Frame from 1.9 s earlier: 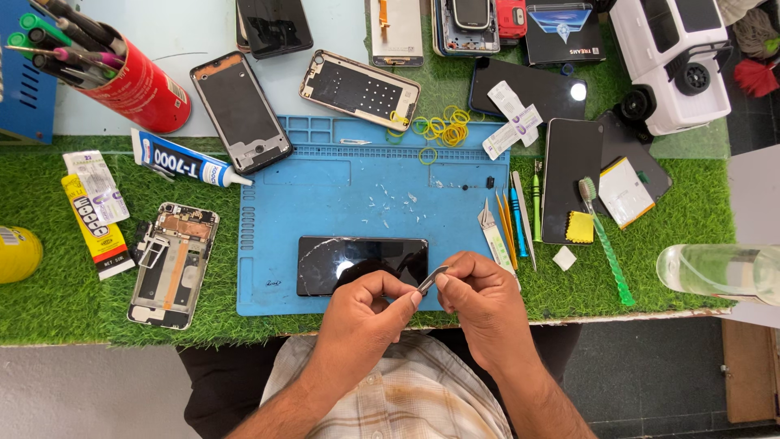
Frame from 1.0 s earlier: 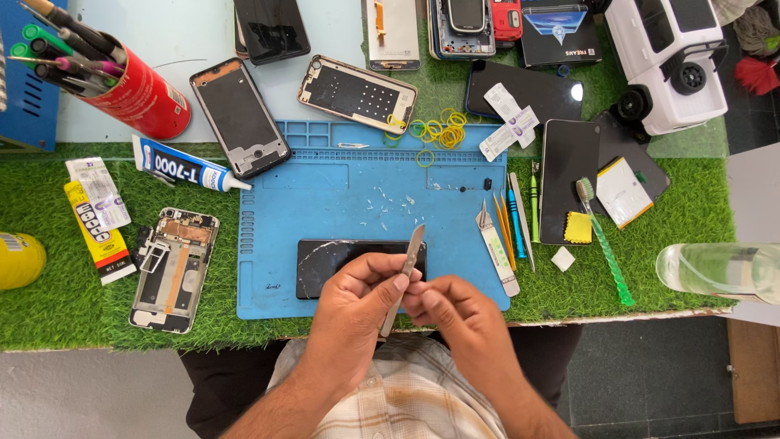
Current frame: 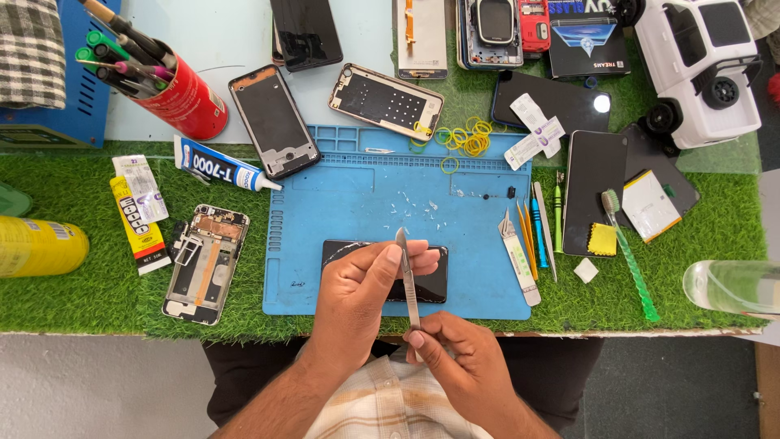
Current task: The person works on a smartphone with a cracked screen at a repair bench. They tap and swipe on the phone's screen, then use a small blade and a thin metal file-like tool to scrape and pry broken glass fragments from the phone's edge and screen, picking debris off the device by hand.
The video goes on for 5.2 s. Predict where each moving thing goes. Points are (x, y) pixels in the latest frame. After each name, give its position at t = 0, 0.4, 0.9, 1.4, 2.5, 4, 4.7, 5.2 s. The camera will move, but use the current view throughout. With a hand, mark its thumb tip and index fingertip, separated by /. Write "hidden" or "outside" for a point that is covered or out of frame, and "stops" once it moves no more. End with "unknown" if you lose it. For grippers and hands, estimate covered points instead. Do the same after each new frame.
metal scalpel handle: (411, 296) (423, 295) (419, 294) (455, 286) (554, 280) (527, 274) stops
scalpel blade: (401, 239) (418, 234) (417, 233) (408, 239) (504, 264) (461, 283) (468, 288) (473, 293)
left hand: (392, 250)/(422, 250) (405, 260)/(435, 256) (409, 258)/(445, 270) (426, 260)/(453, 259) (474, 264)/(505, 244) (444, 285)/(467, 265) (447, 290)/(477, 272) (455, 296)/(482, 277)
right hand: (416, 337)/(412, 345) (421, 340)/(424, 336) (417, 333)/(414, 336) (475, 315)/(471, 307) (567, 280)/(554, 277) (553, 270)/(532, 264) (553, 268)/(533, 264) (557, 273)/(539, 269)

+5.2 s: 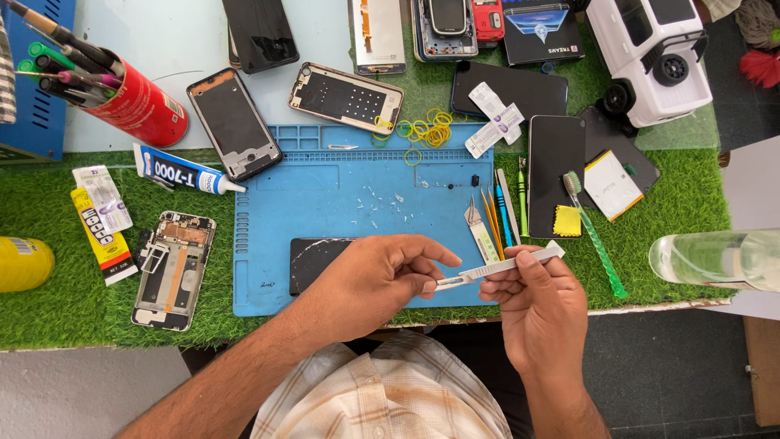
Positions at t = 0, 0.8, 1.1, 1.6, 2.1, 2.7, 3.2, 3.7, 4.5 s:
metal scalpel handle: (505, 265) (504, 271) (481, 233) (392, 161) (406, 154) (470, 65) (463, 56) (577, 317) (565, 343)
scalpel blade: (447, 283) (439, 289) (425, 263) (382, 188) (389, 181) (444, 99) (442, 99) (525, 320) (524, 325)
left hand: (428, 286)/(454, 266) (420, 292)/(441, 261) (409, 269)/(424, 244) (378, 197)/(384, 187) (391, 191)/(389, 191) (343, 261)/(343, 236) (346, 260)/(345, 238) (333, 261)/(336, 239) (324, 255)/(326, 237)
right hand: (530, 257)/(512, 255) (524, 265)/(506, 257) (489, 228)/(476, 223) (387, 161)/(389, 160) (389, 184)/(403, 163) (453, 89)/(463, 76) (449, 81)/(455, 72) (537, 315)/(543, 310) (526, 324)/(529, 321)

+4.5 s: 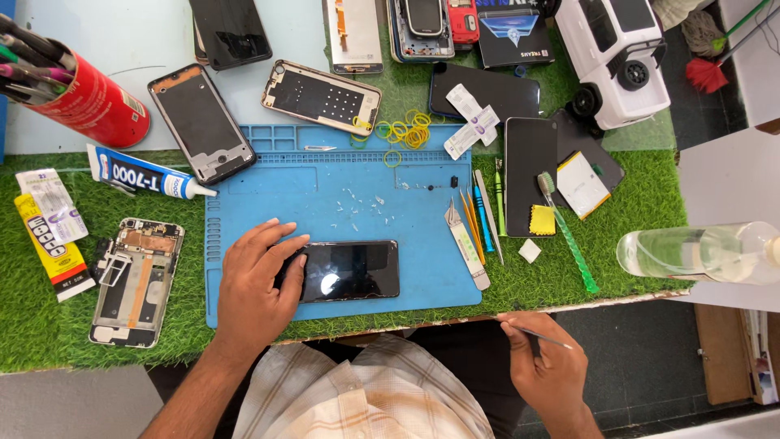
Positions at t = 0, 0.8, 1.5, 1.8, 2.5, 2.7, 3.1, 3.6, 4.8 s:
metal scalpel handle: (541, 337) (490, 298) (498, 329) (491, 307) (485, 307) (494, 308) (522, 335) (532, 351) (538, 359)
scalpel blade: (502, 321) (424, 338) (418, 344) (424, 346) (417, 340) (412, 346) (434, 390) (432, 379) (437, 375)
left hand: (301, 259)/(304, 240) (412, 344)/(412, 352) (398, 344)/(402, 360) (406, 344)/(423, 363) (397, 349)/(406, 358) (390, 353)/(401, 365) (413, 395)/(407, 380) (417, 383)/(410, 375) (422, 377)/(414, 371)
right hand: (504, 320)/(507, 317) (481, 305)/(453, 299) (476, 329)/(449, 323) (485, 310)/(454, 310) (479, 310)/(449, 308) (490, 310)/(461, 306) (519, 342)/(494, 340) (519, 355)/(491, 352) (525, 360)/(497, 356)

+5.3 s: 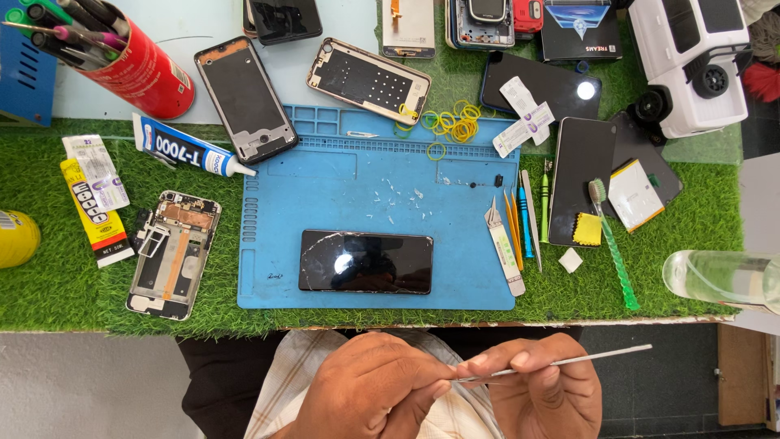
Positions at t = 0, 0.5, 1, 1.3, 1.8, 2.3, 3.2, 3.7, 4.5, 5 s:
metal scalpel handle: (561, 362) (573, 386) (587, 414) (495, 432) (520, 387) (541, 349) (549, 275) (482, 265) (585, 154) (545, 184)
scalpel blade: (462, 380) (465, 385) (474, 403) (474, 426) (467, 392) (461, 366) (410, 232) (438, 191) (396, 280) (406, 288)
left hand: (450, 382)/(442, 375) (449, 385)/(441, 381) (449, 411)/(449, 396) (448, 411)/(459, 401) (443, 418)/(456, 409) (436, 376)/(436, 391) (380, 237)/(378, 243) (404, 195)/(392, 193) (363, 278)/(358, 278) (376, 287)/(366, 288)
right hand: (552, 365)/(521, 361) (549, 382)/(518, 374) (556, 408)/(532, 404) outside/(547, 436) outside/(529, 426) (525, 362)/(519, 341) (535, 273)/(526, 268) (472, 272)/(467, 266) (577, 150)/(588, 157) (550, 188)/(546, 183)

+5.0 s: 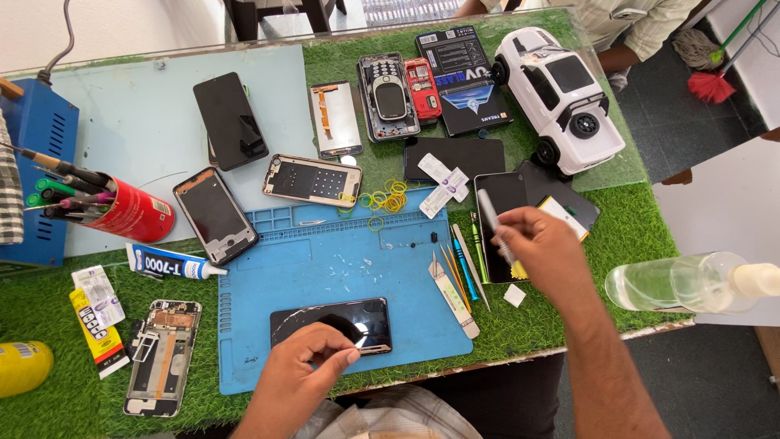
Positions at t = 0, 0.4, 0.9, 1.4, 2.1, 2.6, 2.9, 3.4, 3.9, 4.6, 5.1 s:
metal scalpel handle: (496, 227) (432, 255) (404, 271) (385, 286) (374, 281) (352, 343) (324, 325) (350, 323) (361, 329) (374, 333) (379, 340)
scalpel blade: (373, 349) (411, 323) stops
scalpel blade: (434, 261) (434, 261) (434, 261) (434, 261) (434, 261) (434, 261) (436, 257) (435, 254) (407, 309) (398, 310) (393, 309)
left hand: (356, 353)/(349, 355) (423, 293)/(413, 289) (401, 280)/(400, 293) (304, 272)/(332, 264) (259, 281)/(307, 279) (348, 354)/(365, 321) (325, 338)/(338, 332) (349, 334)/(370, 337) (369, 338)/(375, 352) (369, 339)/(391, 356) (376, 344)/(392, 362)
right hand: (501, 230)/(498, 226) (436, 256)/(435, 251) (418, 281)/(420, 265) (395, 316)/(384, 302) (370, 305)/(367, 287) (369, 357)/(360, 354) (437, 262)/(444, 263) (441, 261)/(448, 264) (420, 299)/(425, 298) (419, 292)/(414, 293) (413, 298)/(409, 301)

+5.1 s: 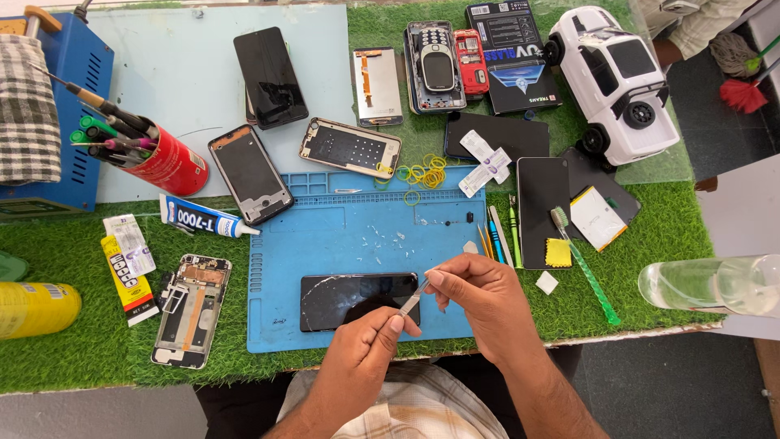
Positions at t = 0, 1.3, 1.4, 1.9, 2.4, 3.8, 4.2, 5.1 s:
metal scalpel handle: (401, 315) (399, 313) (399, 313) (400, 314) (400, 315) (404, 315) (408, 299) (439, 161)
scalpel blade: (425, 284) (422, 286) (422, 285) (422, 288) (424, 287) (432, 283) (452, 258) hidden
left hand: (399, 318)/(411, 337) (393, 319)/(403, 340) (393, 318)/(403, 339) (394, 320)/(404, 338) (396, 322)/(403, 336) (400, 320)/(410, 338) (397, 326)/(398, 301) (334, 316)/(331, 291)
right hand: (439, 276)/(434, 279) (442, 274)/(434, 278) (442, 275)/(432, 277) (444, 275)/(434, 278) (446, 276)/(436, 278) (421, 300)/(420, 305) (431, 280)/(424, 280) (445, 202)/(449, 198)

